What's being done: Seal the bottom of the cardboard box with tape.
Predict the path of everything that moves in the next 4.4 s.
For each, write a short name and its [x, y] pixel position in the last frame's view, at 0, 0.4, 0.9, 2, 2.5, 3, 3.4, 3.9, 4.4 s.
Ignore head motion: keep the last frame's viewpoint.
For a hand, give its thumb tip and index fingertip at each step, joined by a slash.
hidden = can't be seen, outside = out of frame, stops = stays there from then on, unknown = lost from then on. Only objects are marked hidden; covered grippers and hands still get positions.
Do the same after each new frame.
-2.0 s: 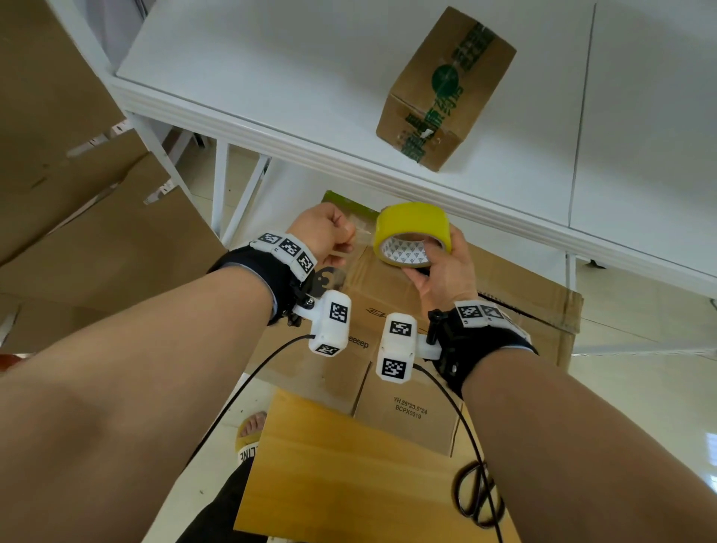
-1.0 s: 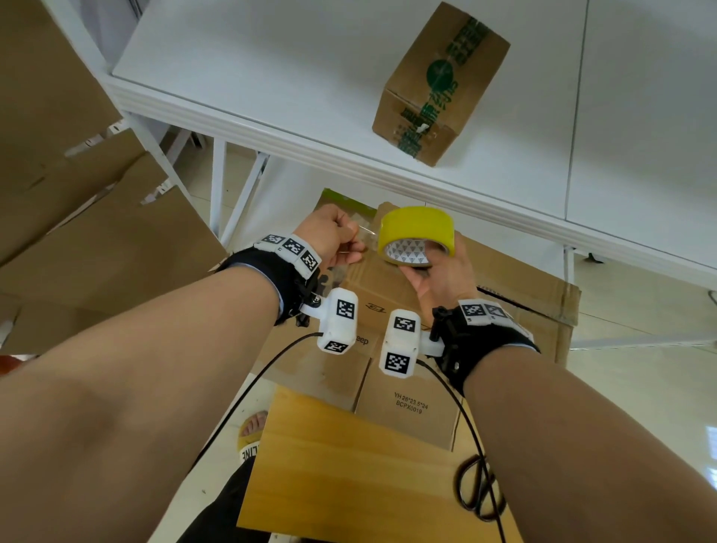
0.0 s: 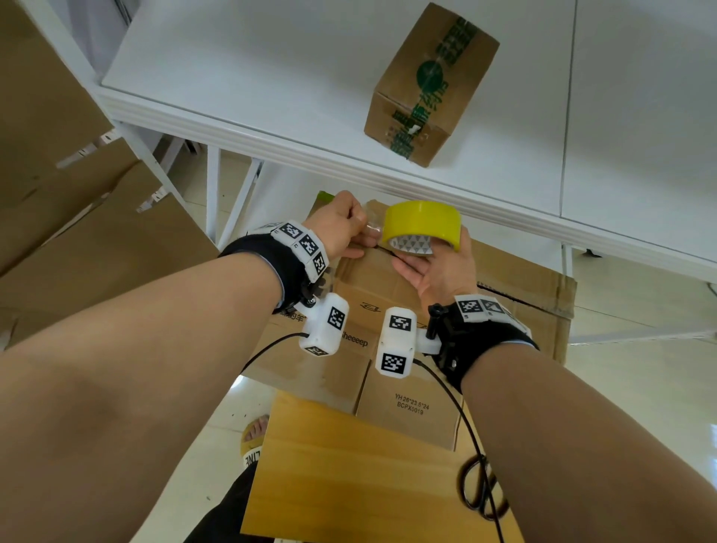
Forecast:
yellow tape roll: [421, 228] [421, 235] [407, 244] [405, 239] [404, 240] [403, 237] [412, 239] [426, 247] [441, 255]
left hand: [365, 211]/[363, 216] [360, 221]/[359, 221] [341, 234]/[340, 235] [346, 252]/[347, 256] [366, 286]/[390, 211] [366, 287]/[376, 236] [370, 289]/[380, 231] [376, 267]/[393, 223] [392, 266]/[398, 223]
right hand: [428, 238]/[436, 217] [416, 246]/[423, 240] [410, 254]/[427, 236] [411, 251]/[422, 236] [407, 252]/[420, 236] [411, 243]/[419, 225] [417, 240]/[425, 234] [436, 250]/[440, 248] [460, 266]/[458, 256]

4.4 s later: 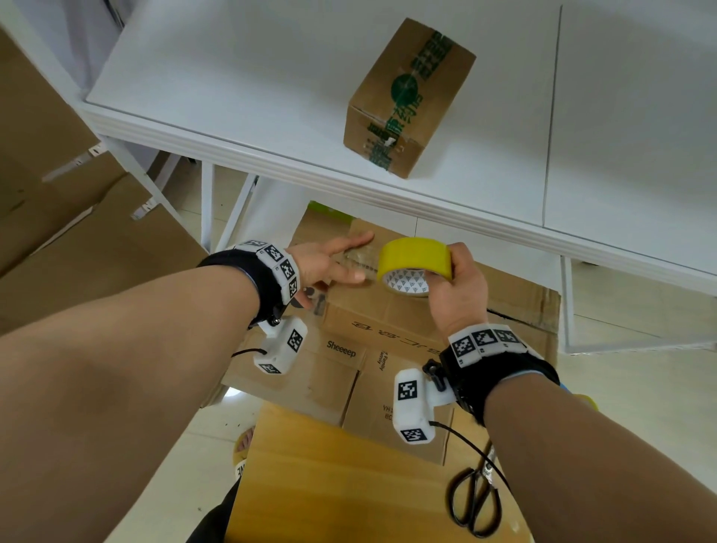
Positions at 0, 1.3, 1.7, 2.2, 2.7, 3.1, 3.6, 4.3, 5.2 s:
yellow tape roll: [413, 266] [410, 276] [344, 264] [344, 264] [344, 264] [344, 264] [350, 272] [366, 316] [388, 327]
long brown cardboard box: [440, 305] [454, 311] [451, 312] [430, 305] [382, 325] [375, 334] [365, 335] [372, 347] [373, 349]
left hand: [368, 277]/[375, 234] [372, 271]/[369, 238] [366, 272]/[365, 238] [363, 233]/[367, 203] [295, 240]/[323, 213] [326, 251]/[338, 224] [319, 235]/[339, 217] [326, 245]/[345, 221] [343, 297]/[348, 238]
right hand: [438, 277]/[435, 267] [419, 300]/[445, 265] [488, 304]/[521, 285] [529, 281]/[566, 280] [453, 318]/[467, 344] [409, 304]/[401, 269] [352, 301]/[355, 289] [358, 339]/[371, 332] [388, 302]/[383, 348]

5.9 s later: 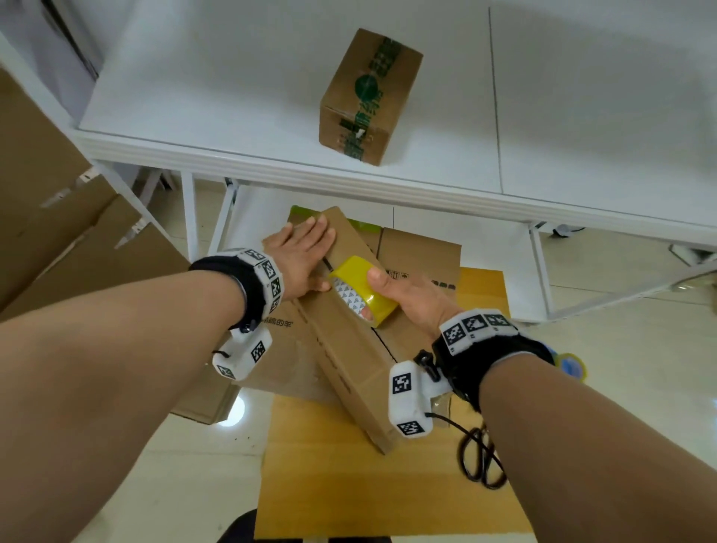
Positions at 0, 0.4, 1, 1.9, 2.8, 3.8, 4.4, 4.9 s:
yellow tape roll: [363, 291] [387, 318] [393, 335] [391, 333] [355, 294] [383, 311] [365, 322] [354, 339]
long brown cardboard box: [353, 325] [362, 328] [356, 331] [355, 331] [337, 308] [356, 323] [349, 322] [342, 318]
left hand: [332, 285]/[333, 228] [330, 282]/[332, 230] [332, 284]/[332, 247] [357, 319]/[352, 265] [321, 292]/[332, 226] [346, 293]/[363, 255] [336, 295]/[359, 256] [331, 300]/[353, 253]
right hand: [363, 268]/[376, 314] [371, 292]/[388, 326] [369, 305]/[397, 356] [367, 311]/[386, 355] [327, 256]/[338, 282] [367, 295]/[372, 330] [362, 287]/[357, 327] [350, 307]/[360, 352]

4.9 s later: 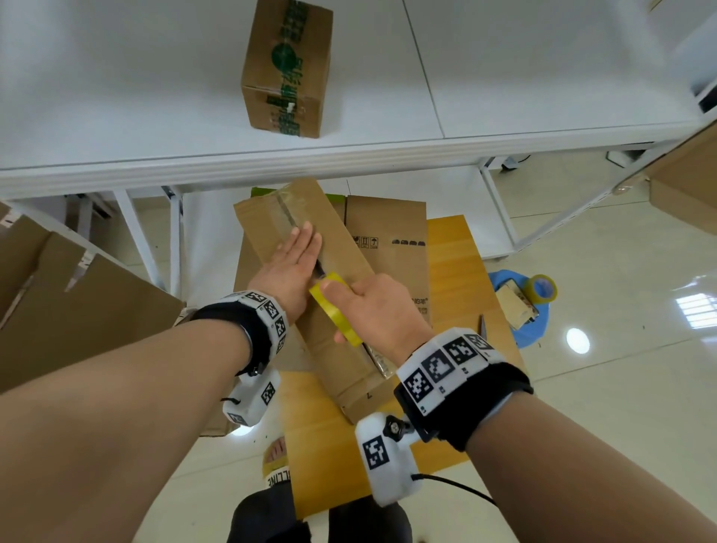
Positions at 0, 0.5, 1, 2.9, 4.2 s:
yellow tape roll: [337, 309] [350, 324] [358, 323] [404, 366] [433, 408]
long brown cardboard box: [323, 296] [323, 296] [331, 301] [342, 303] [329, 309]
left hand: [307, 282]/[316, 230] [324, 279]/[323, 238] [330, 306]/[343, 258] [313, 345]/[392, 277] [319, 354]/[391, 282]
right hand: [326, 280]/[347, 319] [341, 287]/[355, 325] [343, 289]/[348, 322] [385, 323]/[397, 341] [400, 361]/[424, 365]

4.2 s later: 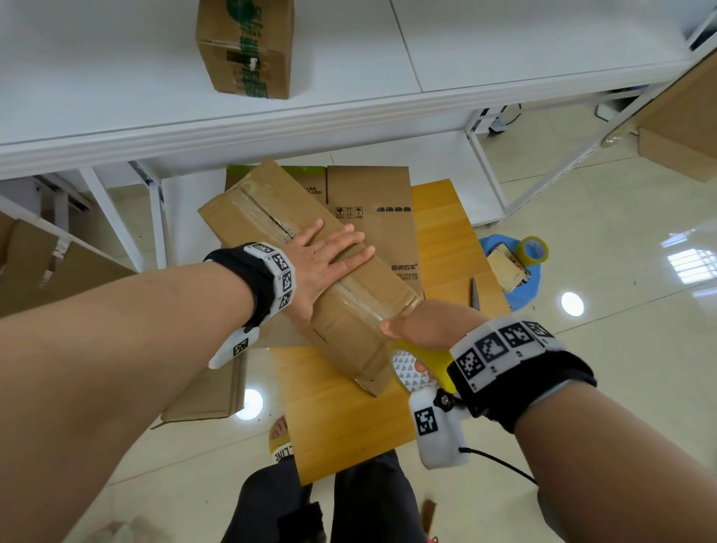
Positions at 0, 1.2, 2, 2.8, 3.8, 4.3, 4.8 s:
yellow tape roll: [423, 365] [432, 357] [417, 380] [414, 368] [472, 138] [320, 207] [333, 197]
long brown cardboard box: [313, 275] [320, 263] [321, 272] [321, 263] [440, 232] [374, 254] [373, 255]
left hand: [306, 322]/[374, 244] [347, 345]/[417, 283] [344, 358]/[413, 290] [351, 362]/[436, 297] [400, 242]/[381, 48] [328, 253]/[308, 199] [333, 242]/[308, 199]
right hand: [388, 321]/[413, 325] [402, 319]/[425, 324] [401, 352]/[405, 363] [395, 346]/[411, 354] [420, 52]/[432, 112] [285, 158]/[313, 195] [295, 176]/[321, 193]

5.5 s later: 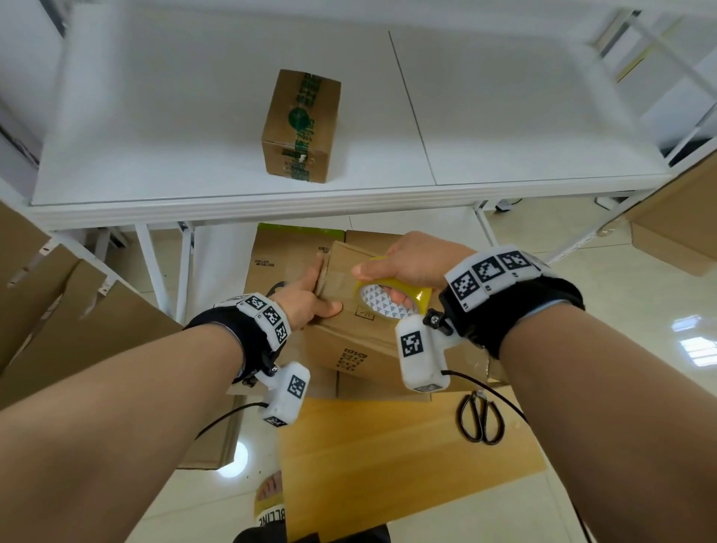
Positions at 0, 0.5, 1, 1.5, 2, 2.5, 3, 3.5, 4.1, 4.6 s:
yellow tape roll: [393, 296] [418, 295] [415, 293] [418, 294] [425, 301] [448, 320] [445, 300] stops
long brown cardboard box: [394, 320] [396, 318] [399, 319] [401, 321] [400, 324] [404, 328] [406, 328] [407, 322] [396, 261] [420, 261]
left hand: [346, 308]/[321, 254] [353, 295]/[341, 266] [348, 267]/[320, 243] [370, 290]/[339, 253] [369, 294]/[336, 263] [388, 306]/[353, 232] [387, 303]/[398, 250] [373, 297]/[370, 243] [365, 267]/[328, 253] [366, 260]/[338, 234]
right hand: [347, 269]/[385, 296] [371, 277]/[409, 289] [363, 265]/[385, 291] [374, 264]/[385, 289] [375, 269]/[413, 294] [390, 281]/[424, 305] [465, 251]/[480, 290] [493, 273]/[515, 262] [462, 193]/[442, 164] [458, 225]/[445, 205]

